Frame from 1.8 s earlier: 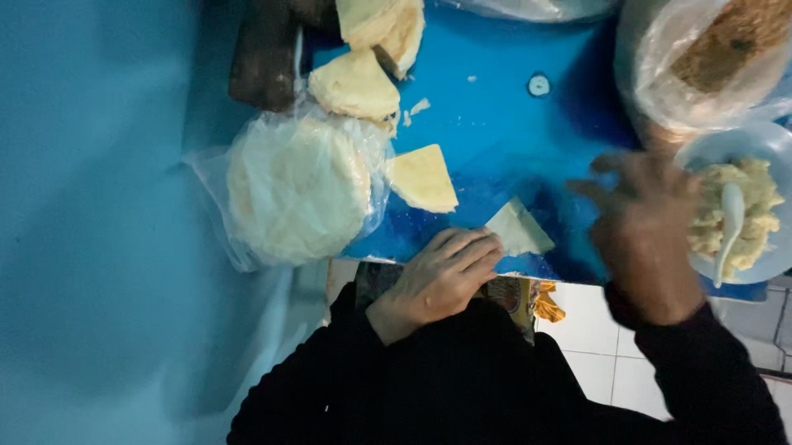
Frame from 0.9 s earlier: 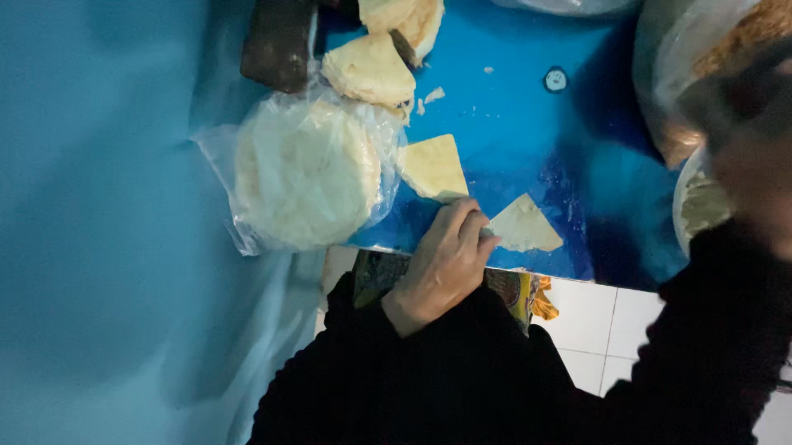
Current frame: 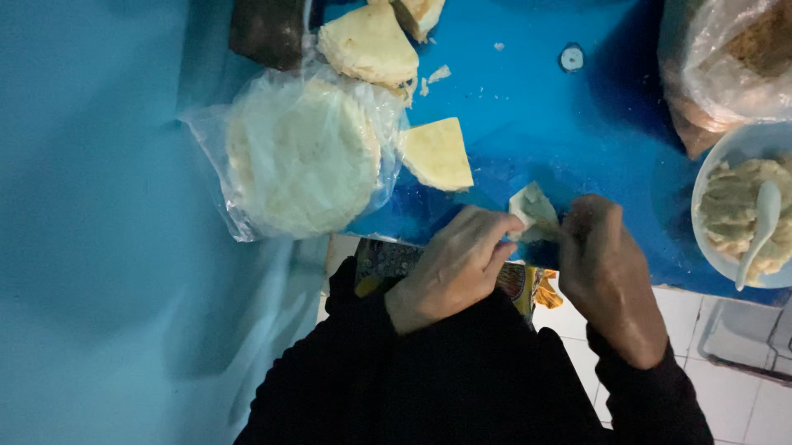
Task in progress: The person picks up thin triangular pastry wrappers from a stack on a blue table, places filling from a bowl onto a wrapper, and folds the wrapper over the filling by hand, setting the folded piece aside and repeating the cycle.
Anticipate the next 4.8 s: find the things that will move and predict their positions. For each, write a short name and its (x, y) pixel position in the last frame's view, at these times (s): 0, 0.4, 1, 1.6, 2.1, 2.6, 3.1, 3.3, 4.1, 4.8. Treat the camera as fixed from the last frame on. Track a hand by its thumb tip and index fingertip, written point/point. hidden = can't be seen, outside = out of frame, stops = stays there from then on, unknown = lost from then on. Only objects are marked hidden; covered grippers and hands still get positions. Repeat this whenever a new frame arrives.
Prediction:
thin triangular pastry wrapper: (533, 213) (533, 212) (530, 196) (534, 198) (534, 198) (531, 192) (497, 109) (479, 66) stops
thin triangular pastry wrapper: hidden hidden hidden hidden hidden hidden hidden hidden (514, 207) (537, 210)
left hand: (511, 247)/(517, 224) (499, 244)/(524, 225) (514, 224)/(524, 213) (520, 210)/(520, 200) (506, 218)/(513, 204) (532, 216)/(521, 161) (418, 177)/(421, 135) (407, 181)/(412, 149) (467, 204)/(477, 186) (503, 246)/(518, 219)
right hand: (566, 229)/(584, 208) (571, 232)/(583, 194) (540, 221)/(545, 169) (541, 216)/(551, 158) (553, 222)/(553, 184) (540, 225)/(549, 168) (576, 109)/(597, 26) (440, 170)/(437, 103) (547, 222)/(535, 158) (653, 161)/(688, 113)

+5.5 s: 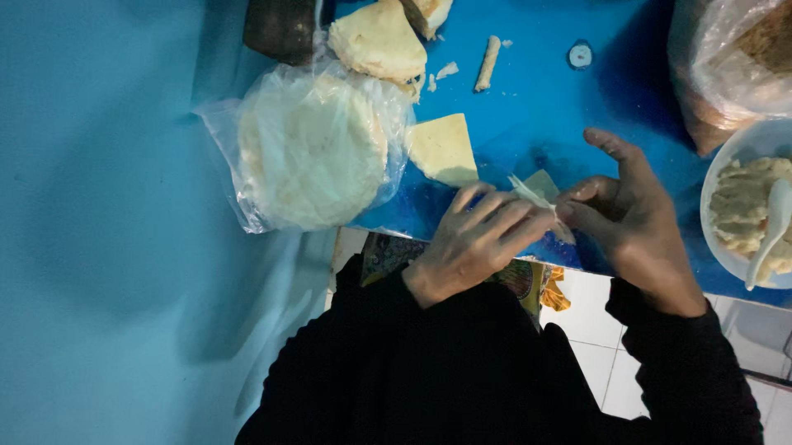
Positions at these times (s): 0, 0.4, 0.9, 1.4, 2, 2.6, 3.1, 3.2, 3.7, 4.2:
thin triangular pastry wrapper: (540, 201) (545, 215) (609, 174) (533, 198) (540, 209) stops
thin triangular pastry wrapper: hidden hidden (513, 233) (446, 155) stops
left hand: (535, 227)/(550, 210) (537, 235)/(551, 220) (496, 215)/(508, 219) (510, 241)/(519, 218) (502, 235)/(514, 222) (500, 231)/(514, 219) (496, 233)/(512, 220) stops
right hand: (565, 211)/(592, 138) (563, 219)/(585, 146) (634, 162)/(667, 112) (557, 223)/(570, 180) (551, 140)/(564, 66) (705, 6)/outside (687, 280)/(739, 233) (687, 280)/(750, 228) (700, 261)/(713, 221) (593, 227)/(548, 191)

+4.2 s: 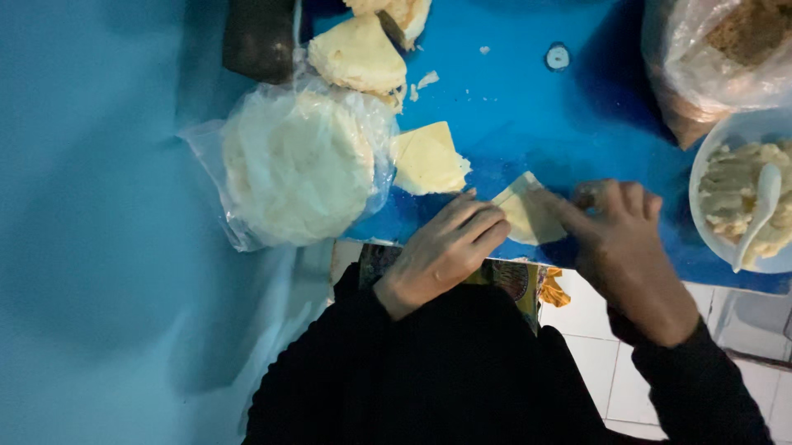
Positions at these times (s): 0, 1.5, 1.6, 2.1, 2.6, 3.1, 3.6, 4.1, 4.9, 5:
thin triangular pastry wrapper: (528, 213) (526, 208) (526, 208) (526, 208) (529, 209) (530, 210) (524, 207) (527, 196) stops
left hand: (490, 241)/(503, 225) (484, 227)/(500, 214) (482, 222)/(492, 207) (496, 221)/(484, 209) (503, 226)/(488, 216) (492, 238)/(513, 217) (504, 249)/(514, 227) (512, 215)/(519, 211) (511, 204)/(521, 210) (510, 205)/(517, 211)
right hand: (584, 225)/(537, 191) outside (710, 6)/outside (542, 218)/(562, 196) (564, 237)/(578, 225) (568, 235)/(583, 206) (544, 227)/(557, 208) (542, 235)/(546, 204) (542, 211)/(553, 167) (543, 210)/(547, 164)

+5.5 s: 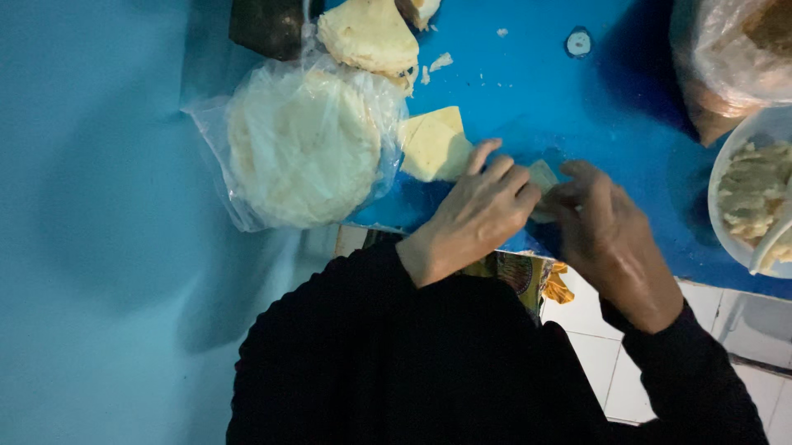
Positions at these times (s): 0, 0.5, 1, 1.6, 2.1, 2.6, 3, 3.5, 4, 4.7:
thin triangular pastry wrapper: (542, 213) (542, 213) (542, 213) (542, 213) (542, 213) (542, 213) (522, 177) (533, 194) (524, 190) (532, 193)
left hand: (520, 199)/(522, 199) (543, 216)/(523, 170) (516, 240)/(526, 215) (517, 247)/(527, 211) (516, 237)/(523, 209) (516, 207)/(498, 188) (506, 205)/(494, 190) (499, 203)/(493, 187) (511, 203)/(507, 201) (513, 231)/(538, 201)
right hand: (566, 206)/(568, 179) (552, 219)/(558, 164) (583, 206)/(574, 166) (643, 105)/(645, 54) (732, 17)/outside (668, 107)/(699, 75) (546, 216)/(543, 189) (578, 208)/(594, 182) (557, 208)/(561, 191) (590, 205)/(597, 176)

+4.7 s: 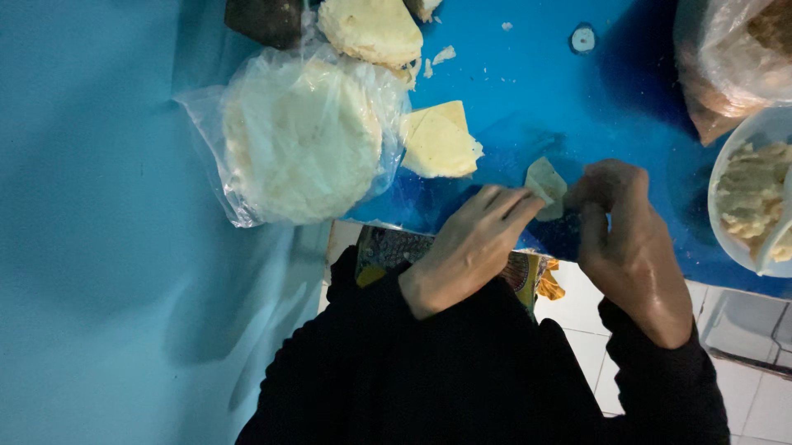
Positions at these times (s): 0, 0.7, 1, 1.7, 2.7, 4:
thin triangular pastry wrapper: (546, 189) (540, 175) (543, 173) (546, 171) hidden hidden
thin triangular pastry wrapper: (443, 145) (443, 145) (443, 145) (443, 145) (451, 146) (592, 172)
left hand: (512, 228)/(537, 198) (520, 204)/(531, 187) (521, 204)/(530, 191) (525, 188)/(531, 174) (433, 155)/(427, 125) (474, 238)/(477, 210)
right hand: (589, 203)/(598, 173) (549, 194)/(567, 151) (552, 210)/(563, 179) (561, 188)/(569, 156) (617, 68)/(633, 21) (610, 178)/(630, 110)

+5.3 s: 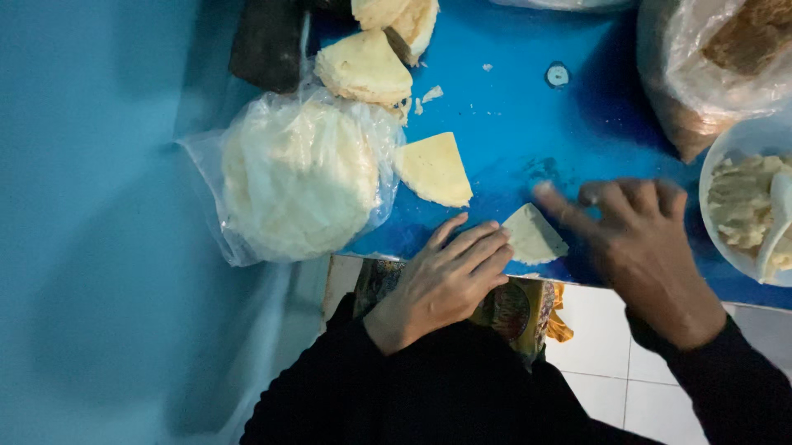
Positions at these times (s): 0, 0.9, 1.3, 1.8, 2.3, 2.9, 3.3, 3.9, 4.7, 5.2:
thin triangular pastry wrapper: (533, 236) (532, 240) (535, 234) (534, 233) (534, 233) (534, 233) (519, 229) (535, 233) (530, 217) (531, 214)
left hand: (504, 280)/(507, 251) (505, 281)/(509, 253) (506, 279)/(511, 253) (503, 277)/(507, 249) (501, 271)/(501, 249) (503, 242)/(486, 227) (500, 239)/(488, 235) (500, 255)/(515, 238) (516, 236)/(528, 213) (512, 232)/(520, 222)
right hand: (580, 234)/(539, 195) (564, 226)/(529, 217) (564, 228)/(539, 191) (625, 226)/(596, 203) (725, 16)/outside (688, 92)/(725, 74) (527, 245)/(534, 229) (568, 242)/(584, 228) (537, 242)/(548, 210) (539, 236)/(553, 200)

